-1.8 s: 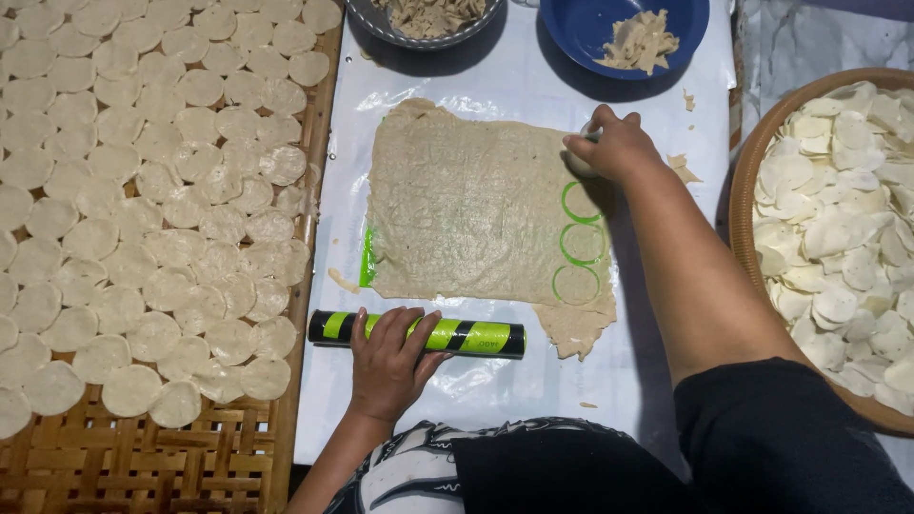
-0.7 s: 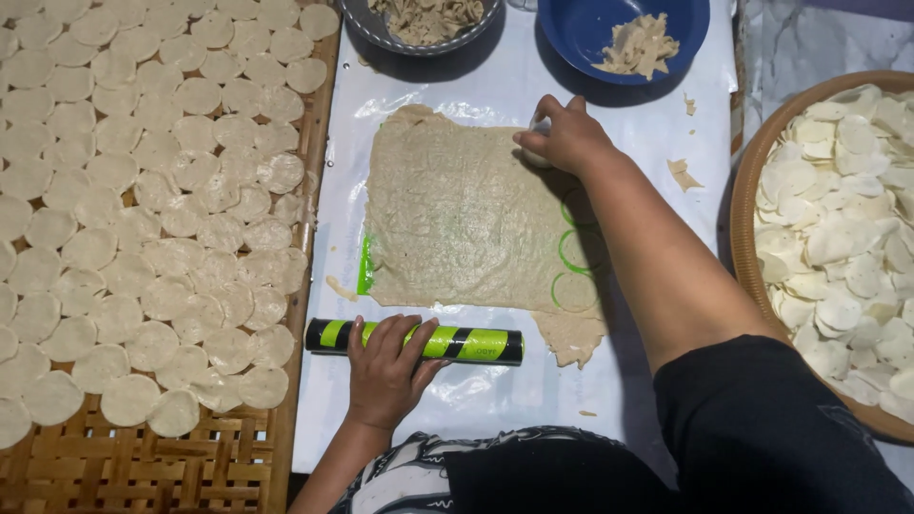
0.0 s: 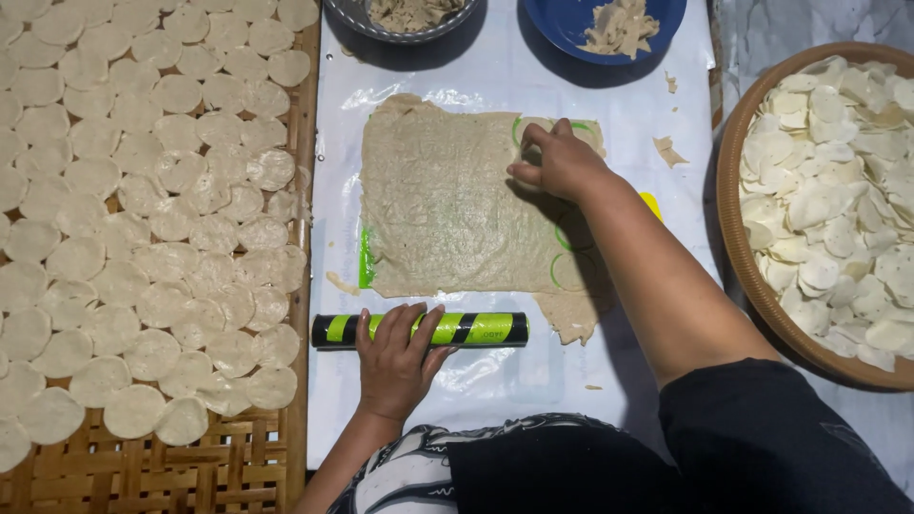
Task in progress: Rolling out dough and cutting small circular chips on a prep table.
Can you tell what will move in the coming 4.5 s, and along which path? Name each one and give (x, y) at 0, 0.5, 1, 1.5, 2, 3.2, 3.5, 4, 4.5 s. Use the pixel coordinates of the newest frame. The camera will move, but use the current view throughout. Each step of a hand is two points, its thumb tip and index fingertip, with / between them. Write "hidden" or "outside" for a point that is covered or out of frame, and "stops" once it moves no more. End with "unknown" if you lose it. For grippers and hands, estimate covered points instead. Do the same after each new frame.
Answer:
clear plastic cutter cup: (531, 170) (536, 166) (526, 210) (533, 210) (526, 253) (481, 275) (481, 276) (480, 228) (479, 232)
right hand: (507, 166)/(527, 148) (521, 157)/(540, 140) (507, 207)/(523, 189) (518, 204)/(535, 184) (508, 251)/(526, 231) (464, 280)/(477, 257) (463, 286)/(475, 259) (461, 240)/(473, 213) (460, 242)/(474, 217)

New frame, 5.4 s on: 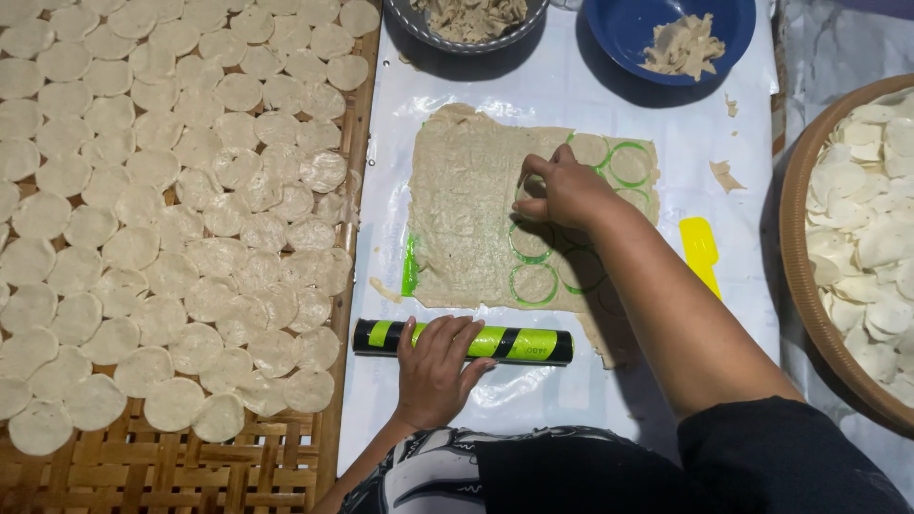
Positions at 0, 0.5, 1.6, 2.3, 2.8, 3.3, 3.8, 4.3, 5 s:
clear plastic cutter cup: (533, 198) (536, 145) (492, 137) (498, 168) (489, 174) (488, 215) (485, 214) (495, 271) (477, 280)
left hand: (492, 361)/(477, 322) (493, 359)/(478, 319) (497, 356)/(478, 319) (496, 357)/(479, 319) (496, 357)/(480, 319) (498, 353)/(485, 315) (499, 356)/(486, 316) (500, 363)/(483, 317) (470, 361)/(447, 323)
right hand: (518, 214)/(526, 182) (519, 155)/(530, 130) (476, 150)/(483, 118) (486, 173)/(490, 143) (476, 191)/(480, 158) (477, 223)/(484, 190) (466, 225)/(477, 200) (480, 289)/(484, 258) (465, 288)/(470, 255)

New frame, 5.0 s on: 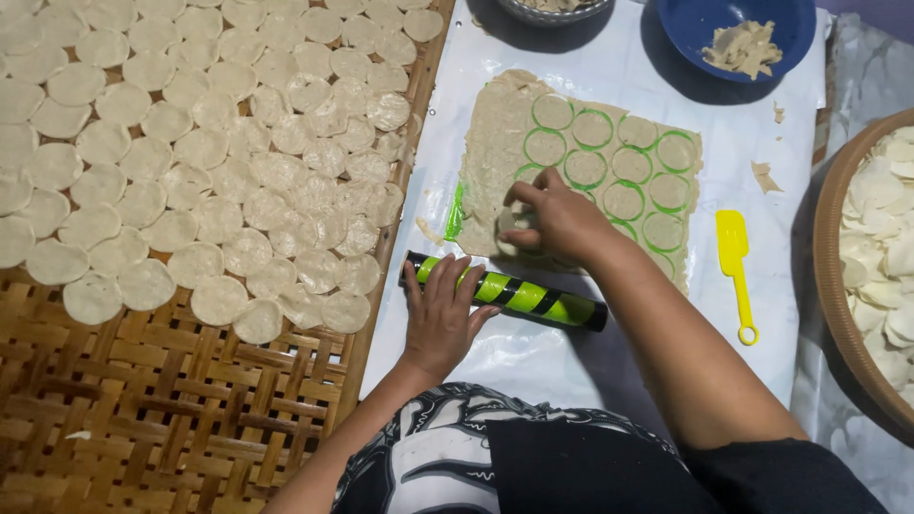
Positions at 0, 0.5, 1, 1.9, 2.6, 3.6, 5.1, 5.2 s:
clear plastic cutter cup: (514, 231) (485, 235) (485, 184) (486, 167) (491, 144) (503, 95) (776, 181) (776, 181)
yellow plastic spatula: (735, 271) (735, 271) (735, 271) (735, 271) (735, 271) (735, 271) (718, 259) (714, 269)
left hand: (496, 308)/(481, 265) (497, 307)/(480, 264) (497, 304)/(481, 262) (499, 305)/(483, 262) (501, 304)/(483, 262) (497, 304)/(481, 262) (515, 298)/(482, 245) (535, 307)/(506, 254)
right hand: (502, 236)/(510, 207) (473, 252)/(474, 216) (472, 192)/(479, 164) (473, 174)/(479, 145) (484, 163)/(484, 129) (488, 112)/(496, 81) (739, 318)/(749, 296) (741, 327)/(737, 311)

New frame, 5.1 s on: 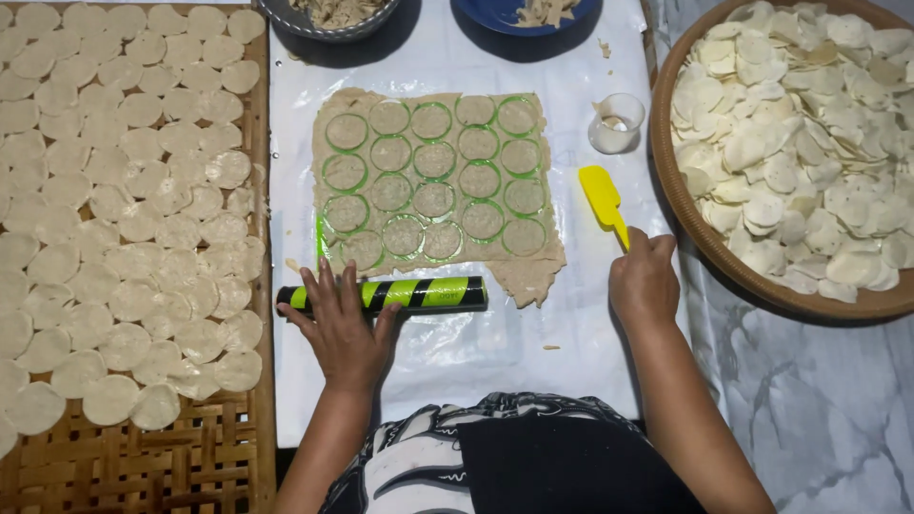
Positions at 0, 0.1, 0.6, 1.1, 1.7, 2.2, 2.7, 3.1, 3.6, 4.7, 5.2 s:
yellow plastic spatula: (607, 207) (606, 220) (580, 313) (588, 305) (566, 311) (607, 269) (594, 227) (585, 214) (583, 200) (569, 148) (572, 136)
ragged piece of excess dough: (526, 281) (526, 281) (526, 281) (526, 281) (532, 287) (538, 271) (511, 279) (509, 290) (498, 290) stops
left hand: (403, 303)/(355, 264) (424, 305)/(378, 265) (500, 326)/(481, 278) (506, 334)/(489, 282) (544, 326)/(532, 254) (540, 309)/(547, 284) (513, 291)/(506, 263) (506, 307)/(516, 261) (499, 313)/(488, 267) (493, 310)/(484, 268) (493, 308)/(485, 267)
right hand: (628, 257)/(632, 234) (626, 266)/(623, 251) (614, 352)/(603, 334) (611, 345)/(594, 335) (603, 349)/(588, 339) (634, 313)/(627, 302) (620, 268)/(611, 248) (611, 257)/(604, 237) (604, 245)/(601, 225) (593, 195)/(589, 176) (601, 190)/(597, 166)

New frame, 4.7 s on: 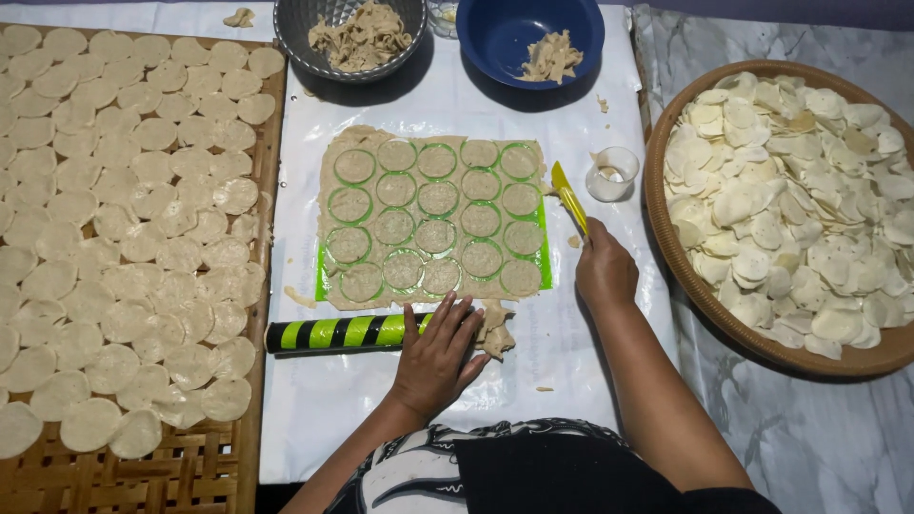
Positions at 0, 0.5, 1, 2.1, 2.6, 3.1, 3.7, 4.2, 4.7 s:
yellow plastic spatula: (570, 198) (573, 188) (562, 190) (553, 149) (522, 148) (552, 171) (538, 186) (534, 182) (554, 163)
right hand: (591, 242)/(587, 223) (598, 237)/(595, 214) (583, 227)/(578, 200) (579, 188)/(577, 168) (558, 179)/(551, 165) (583, 207)/(578, 196) (568, 215)/(569, 207) (569, 205)/(566, 202) (578, 216)/(578, 183)

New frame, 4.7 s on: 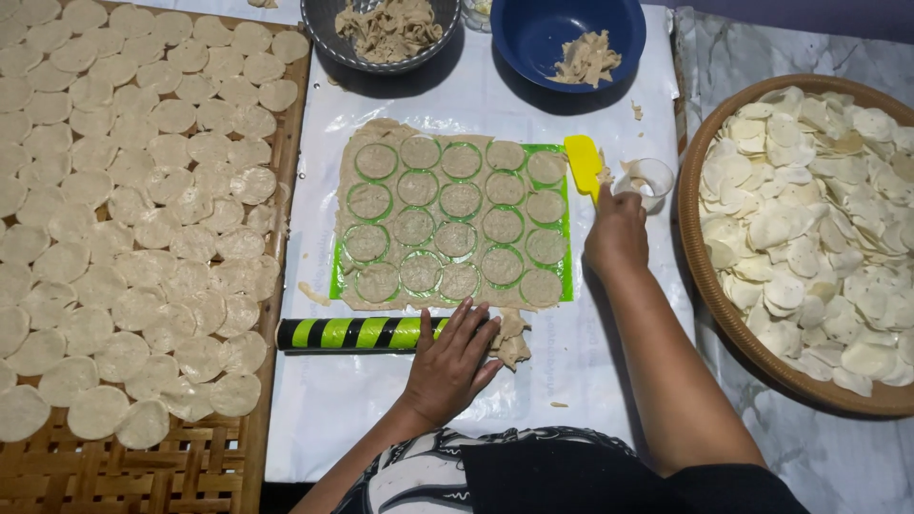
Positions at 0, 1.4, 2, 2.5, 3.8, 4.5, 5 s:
yellow plastic spatula: (586, 167) (590, 185) (590, 185) (590, 185) (590, 185) (597, 207) (577, 242)
right hand: (604, 222)/(606, 188) (534, 227)/(537, 223) (540, 236)/(542, 231) (534, 233)/(538, 225) (607, 250)/(601, 247) (624, 250)/(616, 224) (603, 275)/(590, 257)

